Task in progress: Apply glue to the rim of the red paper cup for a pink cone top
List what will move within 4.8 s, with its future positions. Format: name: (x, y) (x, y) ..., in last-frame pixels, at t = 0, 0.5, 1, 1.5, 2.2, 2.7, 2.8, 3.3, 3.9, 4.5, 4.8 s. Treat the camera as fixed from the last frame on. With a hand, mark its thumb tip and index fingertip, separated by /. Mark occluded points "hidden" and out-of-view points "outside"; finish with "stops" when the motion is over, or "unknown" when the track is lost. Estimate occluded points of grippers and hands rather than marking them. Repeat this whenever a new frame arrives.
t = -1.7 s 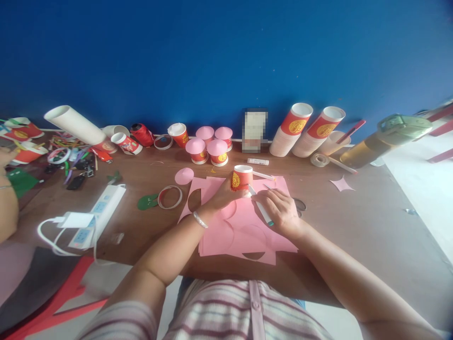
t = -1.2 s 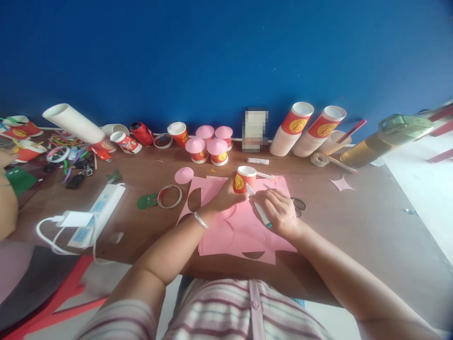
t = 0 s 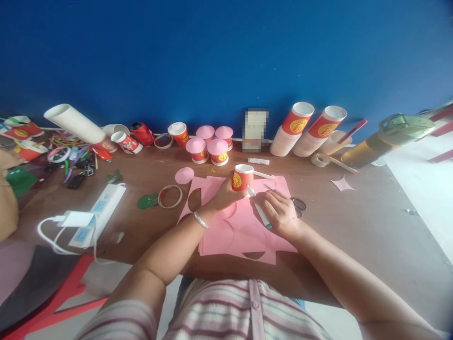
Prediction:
white pen with teal end: (260, 210) (257, 208) (257, 208) (260, 210) (267, 191) (269, 195) (270, 193) (269, 189) (266, 189) (279, 197) (270, 205)
left hand: (251, 190)/(244, 181) (256, 195)/(247, 179) (254, 191)/(246, 179) (253, 191)/(245, 179) (245, 186)/(251, 175) (244, 192)/(255, 178) (243, 192)/(255, 179) (249, 189)/(253, 176) (255, 194)/(256, 176) (252, 190)/(250, 178) (252, 192)/(251, 181)
right hand: (261, 205)/(250, 201) (257, 204)/(247, 201) (257, 205)/(248, 201) (258, 205)/(249, 202) (259, 193)/(257, 187) (262, 192)/(259, 193) (264, 190)/(261, 191) (262, 189)/(259, 184) (257, 193)/(257, 184) (267, 192)/(263, 186) (261, 200)/(258, 197)

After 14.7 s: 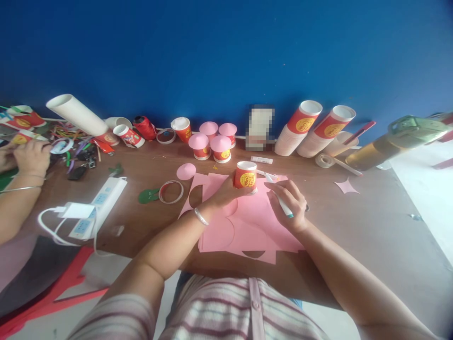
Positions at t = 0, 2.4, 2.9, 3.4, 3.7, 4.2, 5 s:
white pen with teal end: (281, 199) (267, 207) stops
right hand: (270, 194)/(264, 186) (263, 201)/(256, 198) (261, 204)/(255, 202) (262, 203)/(256, 201) (262, 203)/(255, 200) (262, 202)/(252, 196) (261, 204)/(254, 202)

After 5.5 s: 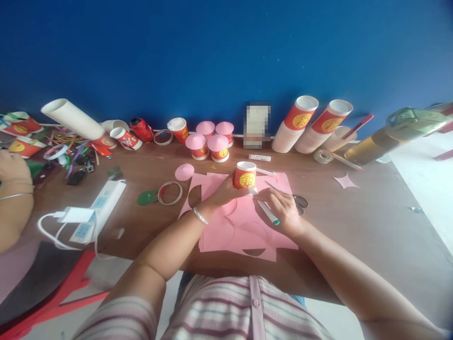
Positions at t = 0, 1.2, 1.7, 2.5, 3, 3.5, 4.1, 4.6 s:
white pen with teal end: (265, 207) (266, 207) (266, 207) (271, 191) (268, 194) (274, 191) (277, 188) (272, 190)
right hand: (260, 202)/(253, 199) (260, 202)/(255, 200) (260, 202)/(254, 201) (264, 189)/(261, 184) (261, 192)/(257, 190) (266, 188)/(263, 189) (268, 186)/(267, 186) (265, 187)/(263, 188)

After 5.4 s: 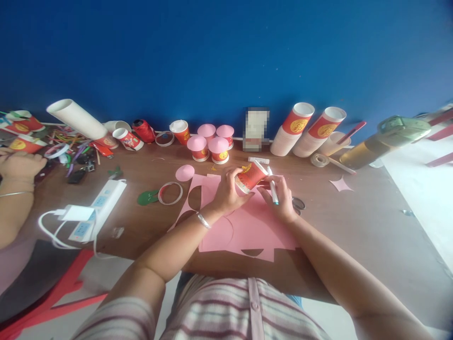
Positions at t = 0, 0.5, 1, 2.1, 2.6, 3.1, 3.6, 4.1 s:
red paper cup with gold emblem: (251, 177) (255, 183) (252, 181) (245, 188) (246, 191) (244, 194) stops
white pen with teal end: (273, 187) (277, 181) (276, 181) (266, 184) (268, 187) (272, 171) (264, 178) (261, 180)
left hand: (254, 193)/(242, 170) (260, 208)/(248, 174) (259, 201)/(253, 173) (236, 168)/(248, 172) (256, 204)/(250, 182) (232, 175)/(232, 166) (239, 176)/(242, 176) (237, 171)/(237, 170)
right hand: (257, 189)/(265, 182) (264, 185)/(271, 175) (264, 185)/(268, 175) (258, 184)/(254, 177) (266, 193)/(258, 182) (269, 175)/(266, 164) (263, 179)/(259, 173) (260, 180)/(255, 178)

